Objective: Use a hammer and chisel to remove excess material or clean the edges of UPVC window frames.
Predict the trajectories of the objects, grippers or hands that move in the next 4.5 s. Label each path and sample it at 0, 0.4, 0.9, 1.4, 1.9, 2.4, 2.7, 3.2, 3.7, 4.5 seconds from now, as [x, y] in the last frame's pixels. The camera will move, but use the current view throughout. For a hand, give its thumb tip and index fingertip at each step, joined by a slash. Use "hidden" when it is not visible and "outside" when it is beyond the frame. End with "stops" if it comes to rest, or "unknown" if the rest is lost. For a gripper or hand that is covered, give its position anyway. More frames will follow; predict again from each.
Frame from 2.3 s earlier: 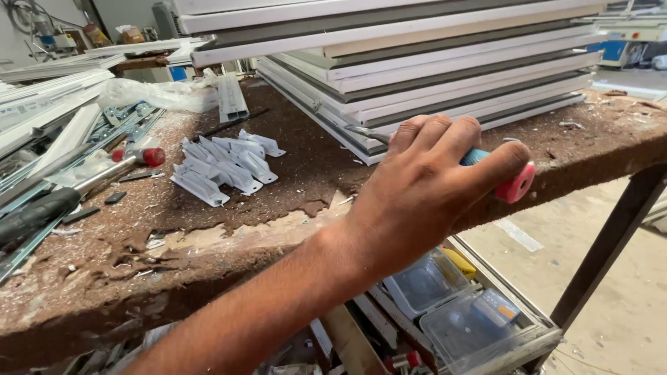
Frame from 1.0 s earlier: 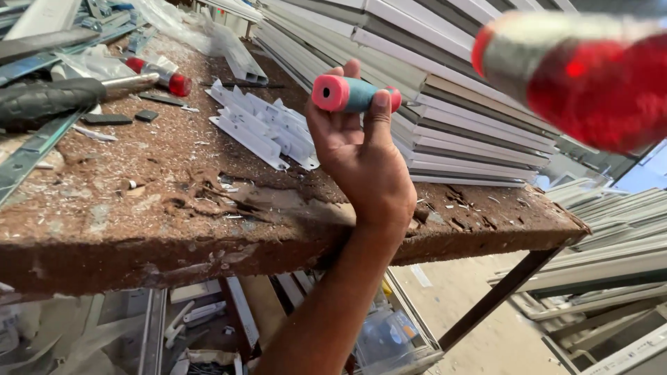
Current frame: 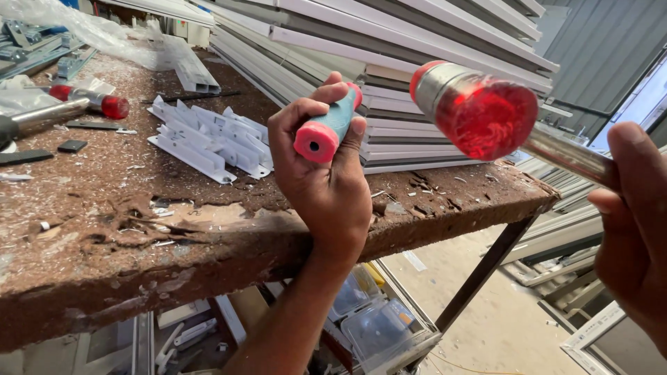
chisel with teal and pink handle: [337, 112] [341, 109] [338, 113] [344, 105] [348, 113] [341, 114] [356, 112] [353, 110] [339, 117] [335, 120]
steel mallet with red plastic faces: [547, 144] [511, 180] [490, 191] [449, 217] [441, 233] [444, 231] [434, 231] [418, 239] [408, 244] [405, 246]
left hand: [363, 118]/[329, 117] [364, 115]/[330, 112] [361, 118]/[325, 114] [359, 118]/[312, 104] [372, 114]/[339, 112] [371, 131]/[327, 114] [379, 113]/[340, 113] [377, 111]/[335, 114] [364, 130]/[333, 124] [332, 144]/[323, 128]
right hand: [605, 204]/[615, 152] [623, 197]/[589, 192] [618, 188]/[584, 238] [576, 248]/[555, 210] [558, 266]/[554, 218] [563, 260]/[556, 210] [557, 260]/[549, 207] [559, 262]/[534, 218] [552, 271]/[516, 223] [551, 276]/[518, 229]

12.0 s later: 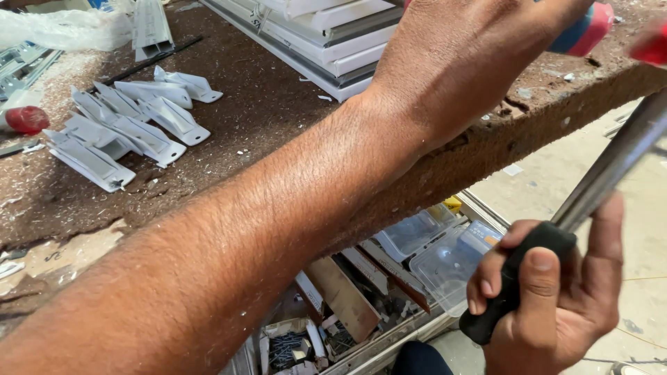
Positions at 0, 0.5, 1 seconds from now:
chisel with teal and pink handle: hidden outside [471, 10]
steel mallet with red plastic faces: [615, 156] [666, 233] [551, 167]
right hand: [549, 247]/[629, 198] [603, 263]/outside [520, 290]/[574, 216]

